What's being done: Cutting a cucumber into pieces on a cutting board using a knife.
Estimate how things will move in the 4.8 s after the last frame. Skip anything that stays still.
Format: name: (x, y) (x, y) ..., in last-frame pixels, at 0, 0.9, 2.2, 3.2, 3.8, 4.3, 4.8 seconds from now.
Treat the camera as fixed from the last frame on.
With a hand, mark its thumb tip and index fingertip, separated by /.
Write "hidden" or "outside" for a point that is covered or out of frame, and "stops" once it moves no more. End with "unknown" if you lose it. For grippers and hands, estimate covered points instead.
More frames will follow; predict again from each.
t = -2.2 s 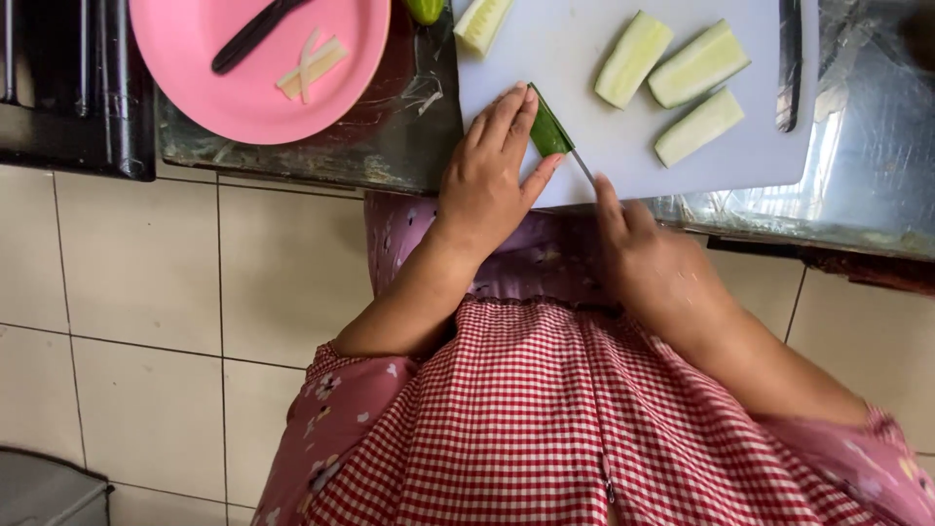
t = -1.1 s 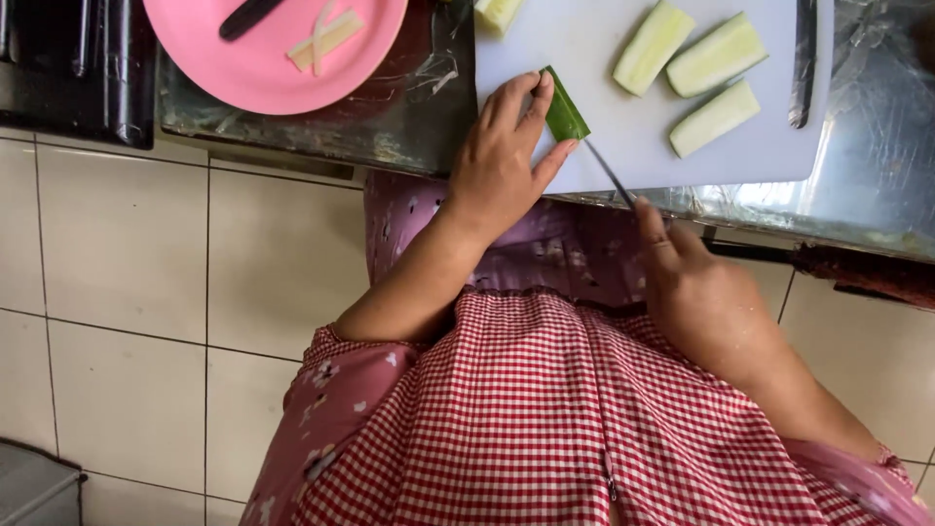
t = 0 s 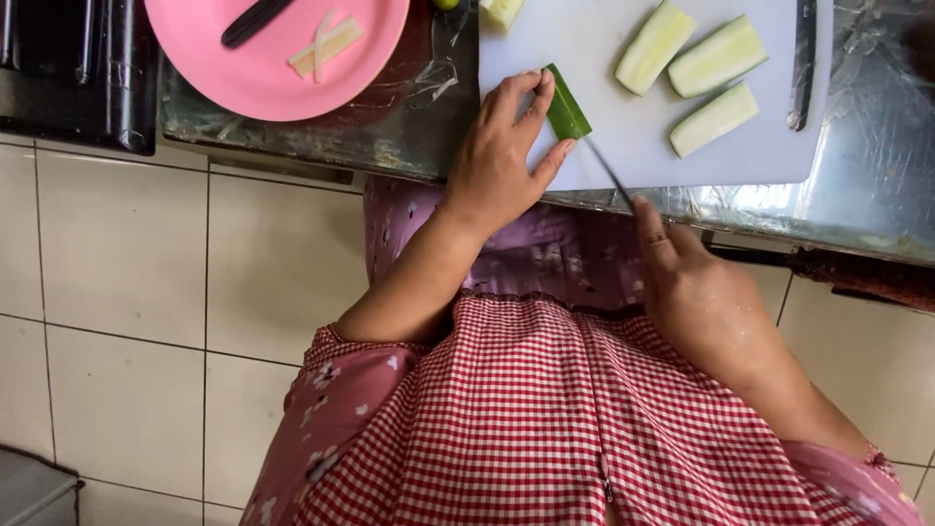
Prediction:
red-handled knife: (618, 184) (579, 129) (575, 129) (580, 130) (611, 155) (580, 132) (600, 173)
left hand: (569, 143)/(550, 68) (569, 143)/(553, 80) (564, 146)/(549, 87) stops
right hand: (638, 270)/(640, 191) (613, 218)/(604, 142) (612, 219)/(600, 142) (615, 214)/(600, 136) (629, 246)/(629, 169) (614, 217)/(600, 140) (634, 265)/(626, 188)

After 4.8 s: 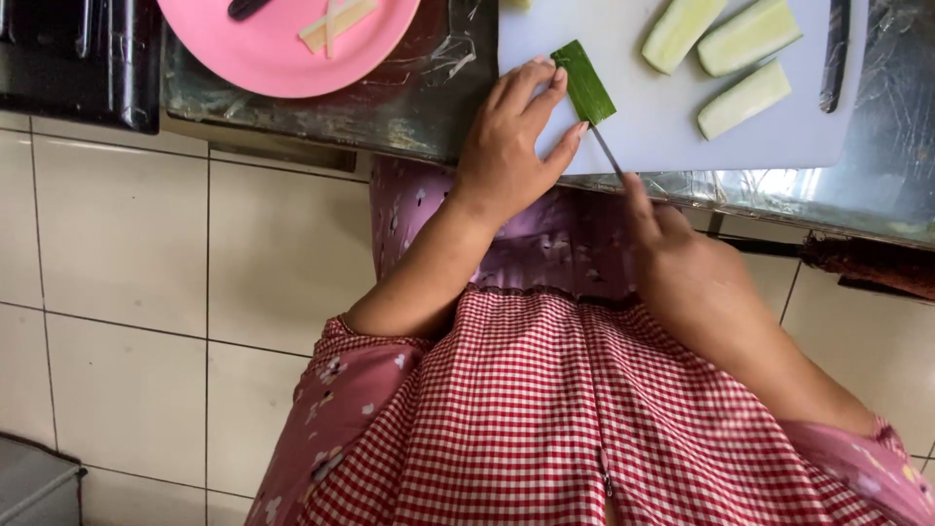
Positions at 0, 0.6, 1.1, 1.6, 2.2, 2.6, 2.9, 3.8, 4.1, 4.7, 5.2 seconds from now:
red-handled knife: (612, 161) (589, 117) (583, 116) (623, 176) (695, 170) (703, 161) (684, 104) (629, 87) (627, 80) (641, 53) (705, 118)
green-skinned cucumber slab: (584, 83) (584, 86) (583, 85) (583, 80) (587, 78) (581, 121) (612, 132) (557, 116) (554, 123) (583, 124) (586, 131)
left hand: (578, 126)/(562, 75) (575, 130)/(563, 86) (572, 132)/(561, 85) (567, 120)/(558, 74) (571, 102)/(578, 62) (568, 139)/(572, 119) (603, 143)/(602, 123) (556, 119)/(561, 102) (554, 128)/(551, 103) (568, 152)/(556, 135) (555, 168)/(558, 125)
right hand: (644, 255)/(638, 176) (617, 202)/(610, 127) (615, 198)/(603, 124) (669, 274)/(653, 194) (718, 230)/(715, 177) (702, 216)/(715, 177) (622, 170)/(661, 134) (611, 142)/(625, 117) (592, 143)/(619, 109) (614, 111)/(642, 81) (697, 160)/(712, 152)

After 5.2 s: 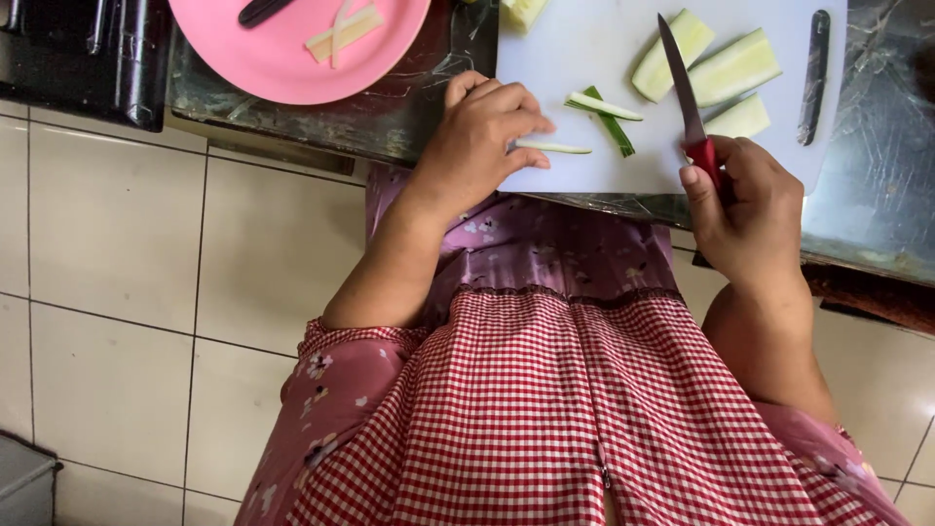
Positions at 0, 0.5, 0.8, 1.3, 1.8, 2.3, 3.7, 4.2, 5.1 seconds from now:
red-handled knife: (692, 124) (700, 139) (692, 143) (710, 134) (777, 135) (711, 159) (650, 129) (604, 129) (606, 176)
green-skinned cucumber slab: (577, 131) (595, 144) (589, 134) (368, 17) (335, 39) stops
cucumber wedge: (671, 56) (671, 56) (671, 56) (671, 56) (664, 34) (550, 106) (552, 106) (574, 112) (575, 111)
left hand: (548, 167)/(551, 126) (578, 147)/(623, 92) (553, 129)/(561, 110) (367, 37)/(361, 8) (663, 60)/outside (516, 109)/(558, 98) (566, 153)/(551, 59) (587, 153)/(567, 83) (589, 147)/(565, 73)
right hand: (685, 165)/(699, 158) (692, 179)/(707, 173) (685, 181)/(697, 174) (708, 179)/(717, 171) (763, 176)/(767, 166) (709, 199)/(713, 178) (658, 183)/(664, 126) (621, 209)/(625, 134) (627, 266)/(629, 197)

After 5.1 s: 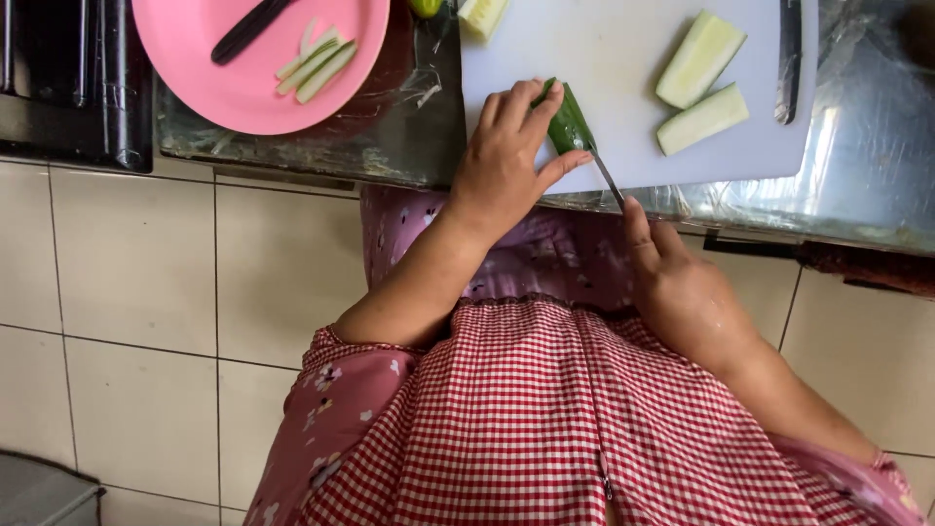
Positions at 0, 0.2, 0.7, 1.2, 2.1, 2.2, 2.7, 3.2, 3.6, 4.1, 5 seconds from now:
red-handled knife: (608, 181) (639, 162) (669, 161) (639, 135) (619, 133) (603, 133) (587, 129) (583, 123) (578, 123) (576, 131) (660, 178)
cucumber wedge: (568, 121) (563, 117) (544, 124) (544, 124) (558, 104) (560, 106) (562, 106) (563, 105) (561, 99) (557, 104) (558, 115)
thin cucumber sliver: hidden (602, 95) (617, 121) hidden hidden hidden hidden hidden hidden hidden hidden
left hand: (587, 156)/(555, 83) (589, 157)/(556, 81) (584, 111)/(594, 96) (616, 308)/(652, 242) (579, 145)/(531, 60) (578, 148)/(533, 62) (573, 146)/(541, 63) (569, 144)/(544, 66) (566, 144)/(541, 66) (563, 145)/(537, 67) (540, 133)/(516, 49)
right hand: (637, 272)/(633, 203) (656, 257)/(659, 184) (709, 231)/(686, 181) (686, 221)/(670, 172) (644, 212)/(641, 144) (629, 213)/(628, 139) (618, 217)/(615, 141) (621, 207)/(606, 129) (621, 217)/(601, 131) (618, 218)/(599, 133) (688, 240)/(682, 198)

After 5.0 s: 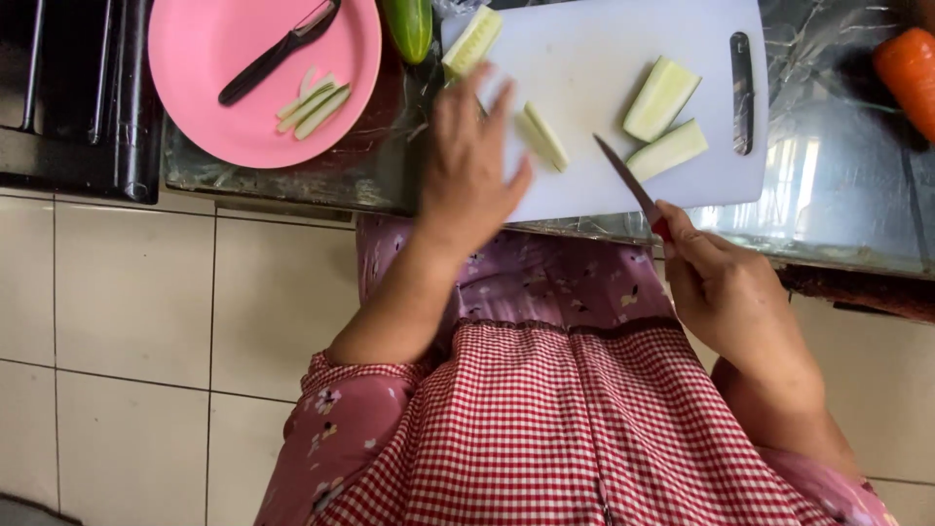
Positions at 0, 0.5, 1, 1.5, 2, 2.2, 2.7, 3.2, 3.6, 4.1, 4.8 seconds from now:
red-handled knife: (638, 193) (606, 163) (585, 154) (598, 191) (584, 153) (582, 150) (620, 199) (581, 155) (616, 205) (584, 159) (583, 160)
cucumber wedge: (544, 136) (557, 133) (561, 139) (561, 143) (567, 138) (566, 137) (565, 133) (566, 135) stops
dark green cucumber skin slice: (456, 96) (462, 119) stops
left hand: (527, 152)/(503, 75) (567, 164)/(551, 114) (573, 173)/(553, 117) (578, 176)/(552, 114) (569, 171)/(556, 118) (568, 171)/(556, 117) (573, 169)/(554, 117) (570, 170)/(553, 115) (571, 171)/(550, 119) stops
right hand: (667, 251)/(659, 212) (631, 228)/(626, 175) (614, 231)/(608, 168) (622, 278)/(624, 211) (609, 237)/(609, 172) (611, 236)/(605, 165) (648, 281)/(639, 214) (606, 234)/(601, 161) (648, 281)/(637, 215) (613, 244)/(607, 170) (609, 246)/(609, 179)

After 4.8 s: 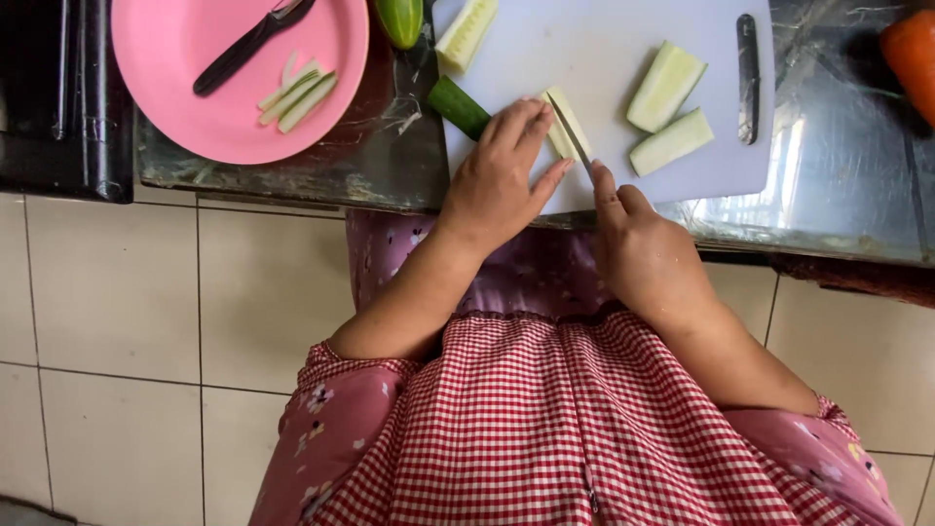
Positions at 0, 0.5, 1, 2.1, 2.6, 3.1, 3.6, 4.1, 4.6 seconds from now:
red-handled knife: (579, 146) (600, 193) (575, 153) (593, 41) (589, 90) (586, 84) (580, 93) (589, 89) (588, 94)
cucumber wedge: (565, 127) (565, 127) (566, 131) (575, 62) stops
white plastic cutting board: (605, 95) (605, 95) (605, 95) (620, 29) stops
left hand: (569, 164)/(547, 108) (568, 164)/(545, 107) (566, 171)/(549, 117) (578, 98)/(562, 42) (580, 102)/(558, 47) (575, 103)/(556, 50) (573, 106)/(559, 51) stops
right hand: (606, 234)/(605, 166) (637, 275)/(626, 204) (604, 236)/(599, 170) (618, 116)/(613, 55) (618, 161)/(608, 97) (613, 159)/(607, 91) (611, 185)/(604, 104) (617, 173)/(616, 104) (612, 171)/(606, 102)

